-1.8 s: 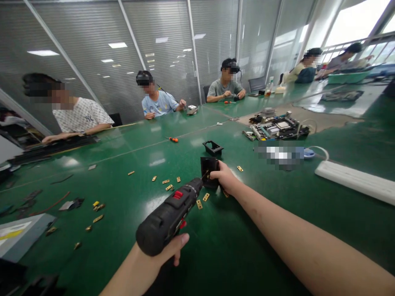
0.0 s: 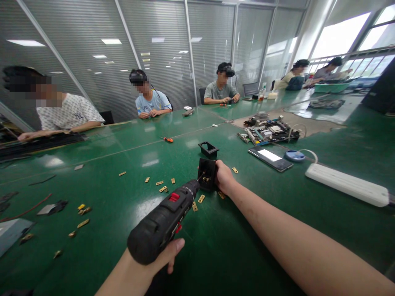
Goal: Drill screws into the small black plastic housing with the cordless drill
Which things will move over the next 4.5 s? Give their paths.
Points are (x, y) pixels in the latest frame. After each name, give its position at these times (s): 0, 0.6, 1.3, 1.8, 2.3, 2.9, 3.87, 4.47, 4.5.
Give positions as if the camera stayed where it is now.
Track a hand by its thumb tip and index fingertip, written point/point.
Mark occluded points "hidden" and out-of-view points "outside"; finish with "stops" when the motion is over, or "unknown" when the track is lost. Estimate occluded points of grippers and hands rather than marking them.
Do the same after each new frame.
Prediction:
left hand: (182, 237)/(178, 210) (181, 233)/(175, 208) (181, 232)/(176, 208) (179, 231)/(179, 222) (180, 233)/(179, 224) (180, 233)/(175, 231) (183, 234)/(182, 230) (183, 233)/(183, 226) (183, 233)/(183, 226)
right hand: (212, 160)/(205, 164) (213, 154)/(203, 163) (206, 176)/(205, 167) (199, 182)/(200, 164) (200, 181)/(201, 168) stops

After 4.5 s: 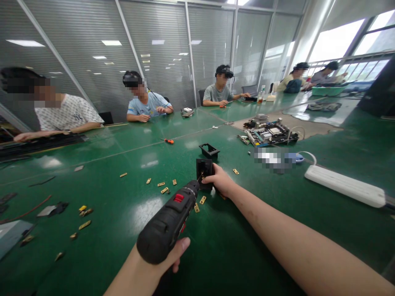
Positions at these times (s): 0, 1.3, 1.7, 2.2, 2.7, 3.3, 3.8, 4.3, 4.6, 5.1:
left hand: (185, 234)/(185, 227) (183, 232)/(179, 247) (184, 231)/(181, 229) (188, 233)/(183, 210) unknown

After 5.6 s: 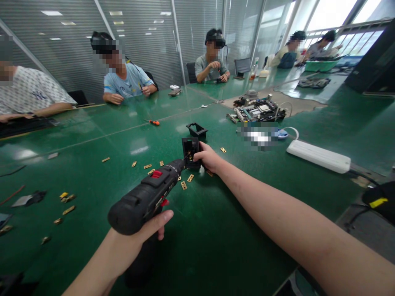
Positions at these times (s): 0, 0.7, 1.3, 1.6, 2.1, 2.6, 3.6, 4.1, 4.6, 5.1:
left hand: (171, 209)/(165, 219) (172, 209)/(167, 198) (169, 207)/(163, 187) (170, 209)/(168, 200) (168, 208)/(164, 187) (170, 209)/(166, 206) (170, 209)/(165, 199) (170, 208)/(166, 202) (169, 209)/(166, 208) (171, 210)/(167, 206)

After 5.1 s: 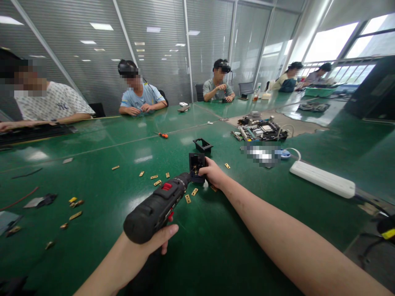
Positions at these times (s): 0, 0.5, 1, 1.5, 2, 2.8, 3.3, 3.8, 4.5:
left hand: (176, 222)/(172, 218) (173, 225)/(171, 217) (173, 223)/(171, 219) (173, 224)/(170, 234) (172, 224)/(169, 229) (172, 222)/(168, 208) (174, 221)/(169, 204) (172, 216)/(167, 203) (176, 216)/(171, 218)

